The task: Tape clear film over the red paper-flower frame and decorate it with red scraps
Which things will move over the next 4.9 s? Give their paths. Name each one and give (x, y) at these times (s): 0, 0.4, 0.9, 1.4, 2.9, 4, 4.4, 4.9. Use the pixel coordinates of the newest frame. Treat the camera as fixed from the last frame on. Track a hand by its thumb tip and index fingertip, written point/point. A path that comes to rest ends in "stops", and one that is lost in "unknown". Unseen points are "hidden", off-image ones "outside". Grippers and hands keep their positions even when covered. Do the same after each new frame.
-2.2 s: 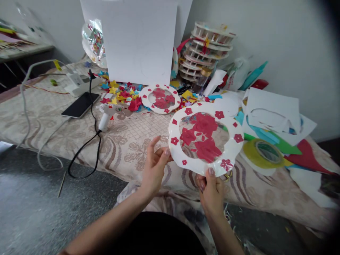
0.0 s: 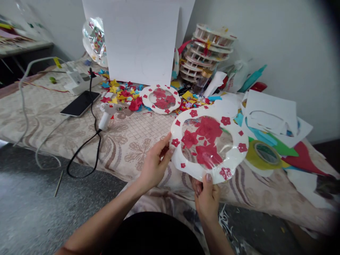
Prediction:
white paper frame with red flowers: (208, 143) (204, 143) (194, 141) (186, 138) (173, 144) stops
yellowish roll of clear tape: (263, 155) (263, 155) (263, 155) (263, 155) (263, 155) (229, 163) (227, 166) (220, 170)
left hand: (174, 150)/(173, 135) (166, 140)/(170, 137) (166, 149)/(169, 141) (162, 147)/(164, 146) (157, 158)/(153, 162) (200, 168)/(204, 181) (205, 179)/(199, 182) (192, 179)/(184, 183)
right hand: (206, 175)/(197, 187) (208, 172)/(199, 186) (207, 167)/(200, 182) (202, 163)/(197, 180) (271, 149)/(285, 153) (239, 164)/(240, 155) (237, 167)/(242, 154) (230, 171)/(234, 155)

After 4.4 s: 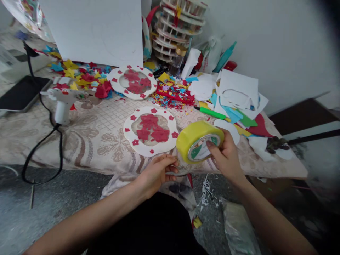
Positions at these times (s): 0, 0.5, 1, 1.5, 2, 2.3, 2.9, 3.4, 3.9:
yellowish roll of clear tape: (200, 142) (194, 147) (185, 149) (186, 160) (183, 156) (182, 155) stops
left hand: (179, 157)/(175, 161) (168, 160)/(162, 165) (130, 154)/(123, 160) (128, 159)/(123, 163) (129, 150)/(128, 154) (129, 149)/(128, 153) (130, 150)/(128, 154) (131, 149)/(129, 153) (133, 150)/(125, 156)
right hand: (207, 141)/(212, 129) (202, 146)/(205, 131) (193, 148)/(188, 130) (195, 157)/(186, 140) (191, 152)/(183, 137) (189, 150)/(181, 136) (189, 150)/(181, 136) (187, 147)/(179, 134) (186, 148)/(178, 135)

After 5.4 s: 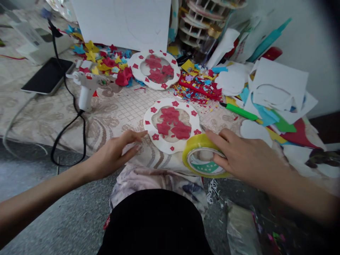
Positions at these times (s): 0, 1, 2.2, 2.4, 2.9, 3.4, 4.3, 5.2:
white paper frame with red flowers: (172, 125) (171, 122) (157, 114) stops
yellowish roll of clear tape: (207, 156) (208, 155) (199, 131) (201, 131) (208, 131) (210, 128) stops
gold-handled scissors: (205, 132) (205, 132) (205, 132) (205, 132) (205, 132) (205, 132) (221, 148) (212, 179)
left hand: (140, 149)/(144, 142) (151, 111)/(146, 114) (163, 157)/(176, 137) (161, 157)/(175, 137) (159, 155)/(174, 138) (179, 136)/(189, 119) (210, 125)/(206, 116) (209, 124)/(203, 116)
right hand: (215, 150)/(207, 134) (216, 149)/(208, 132) (209, 131)/(201, 110) (210, 129)/(200, 110) (217, 130)/(205, 111) (219, 127)/(213, 109) (222, 154)/(224, 147) (215, 189)/(207, 188)

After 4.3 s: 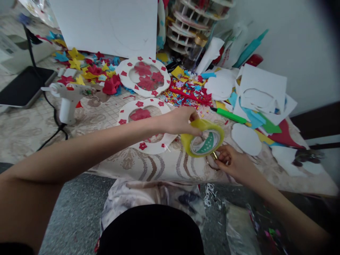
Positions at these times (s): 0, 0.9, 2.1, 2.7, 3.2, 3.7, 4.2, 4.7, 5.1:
yellowish roll of clear tape: (203, 138) (203, 137) (205, 125) (206, 125) (207, 124) (211, 118) (213, 110) (260, 125) (256, 127)
gold-handled scissors: (214, 156) (207, 190) (192, 172) (186, 165) (188, 165) (189, 167) (194, 162) (195, 157) (195, 156)
left hand: (201, 134)/(197, 125) (200, 134)/(194, 124) (198, 126)/(192, 115) (198, 126)/(192, 116) (198, 126)/(192, 115) (199, 123)/(193, 111) (203, 112)/(196, 105) (258, 114)/(256, 115) unknown
right hand: (215, 160)/(217, 153) (210, 202)/(202, 199) (185, 175)/(189, 183) (183, 165)/(186, 177) (184, 164)/(191, 177) (185, 161)/(189, 176) (188, 162)/(196, 173) (190, 161)/(197, 165) (191, 162)/(196, 163)

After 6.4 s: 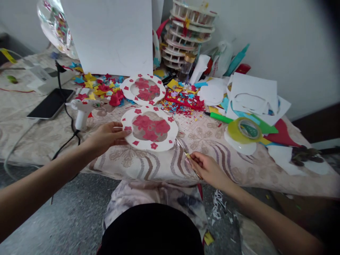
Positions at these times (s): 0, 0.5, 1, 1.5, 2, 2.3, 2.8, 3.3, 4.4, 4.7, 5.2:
white paper frame with red flowers: (150, 127) (139, 122) (160, 110) (169, 92) (164, 95) (165, 92) (165, 97) (167, 97) stops
gold-handled scissors: (188, 156) (208, 143) (205, 150) stops
left hand: (133, 131)/(130, 129) (122, 129)/(115, 122) (135, 116)/(130, 106) (154, 106)/(155, 107) (151, 108)/(152, 108) (152, 109)/(153, 110) (151, 109)/(152, 110) (151, 109)/(154, 111) (156, 119)/(158, 119) (157, 120)/(159, 120) (151, 112)/(147, 97)
right hand: (187, 159)/(192, 166) (205, 148)/(207, 148) (201, 118)/(193, 126) (191, 100)/(192, 106) (175, 115)/(175, 113) (173, 118)/(172, 114) (190, 106)/(183, 108) (183, 112)/(182, 112) (184, 111)/(185, 111) stops

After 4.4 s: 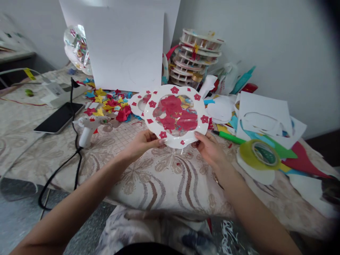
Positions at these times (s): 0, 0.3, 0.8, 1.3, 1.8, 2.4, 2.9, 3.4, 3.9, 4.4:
white paper frame with red flowers: (176, 116) (176, 117) (178, 117) (178, 118) (174, 119) (177, 118) (179, 121) (179, 126) stops
left hand: (165, 142)/(166, 141) (165, 142)/(167, 141) (160, 134)/(156, 117) (167, 144)/(168, 127) (167, 150)/(167, 134) (166, 144)/(165, 130) (167, 146)/(168, 132) (168, 147)/(168, 133) (167, 143)/(167, 132) (163, 138)/(165, 129)
right hand: (195, 134)/(195, 132) (195, 134)/(194, 134) (196, 133)/(196, 132) (195, 134)/(196, 133) (194, 135)/(195, 137) (198, 137)/(189, 143) (191, 153)/(198, 145) (185, 158)/(188, 150) (184, 153)/(182, 146) (204, 138)/(201, 133)

